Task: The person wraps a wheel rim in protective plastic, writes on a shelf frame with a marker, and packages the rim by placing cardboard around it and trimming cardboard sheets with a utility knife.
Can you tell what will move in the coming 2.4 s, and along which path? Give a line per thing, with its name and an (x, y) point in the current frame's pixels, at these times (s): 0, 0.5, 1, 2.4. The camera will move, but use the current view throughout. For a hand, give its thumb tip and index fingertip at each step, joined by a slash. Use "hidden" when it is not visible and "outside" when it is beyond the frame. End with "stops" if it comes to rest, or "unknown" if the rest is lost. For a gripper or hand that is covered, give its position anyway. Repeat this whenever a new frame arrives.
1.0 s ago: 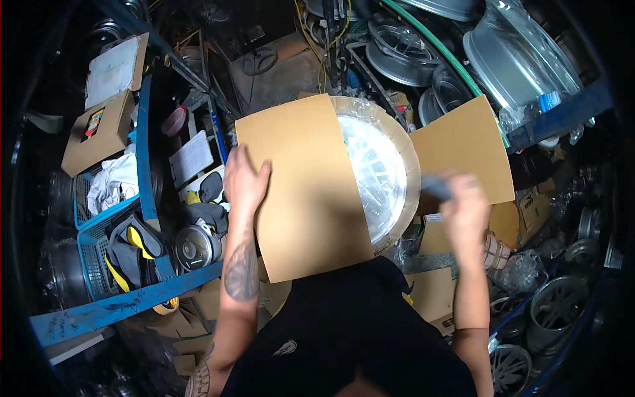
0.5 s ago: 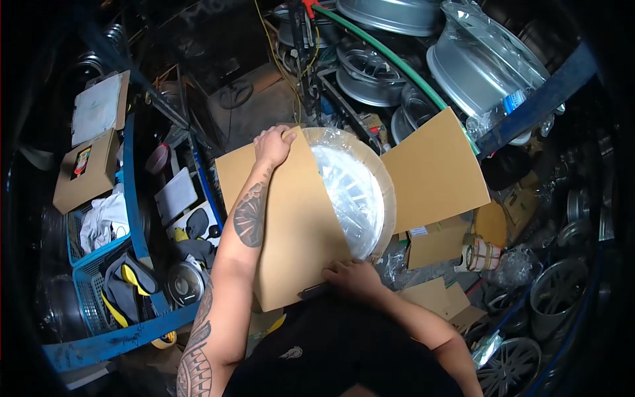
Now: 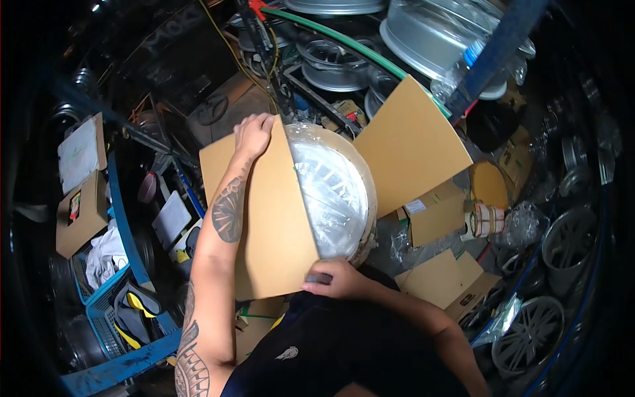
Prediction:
large brown cardboard sheet: (266, 210) (320, 219) (340, 227) (334, 221)
black and red utility knife: (319, 279) (451, 205) (415, 179) (433, 317)
left hand: (272, 119)/(270, 119) (403, 217)/(409, 207) (376, 172)/(363, 163) (367, 155)/(362, 154)
right hand: (310, 287)/(312, 280) (437, 215)/(451, 197) (413, 194)/(413, 181) (436, 317)/(439, 309)

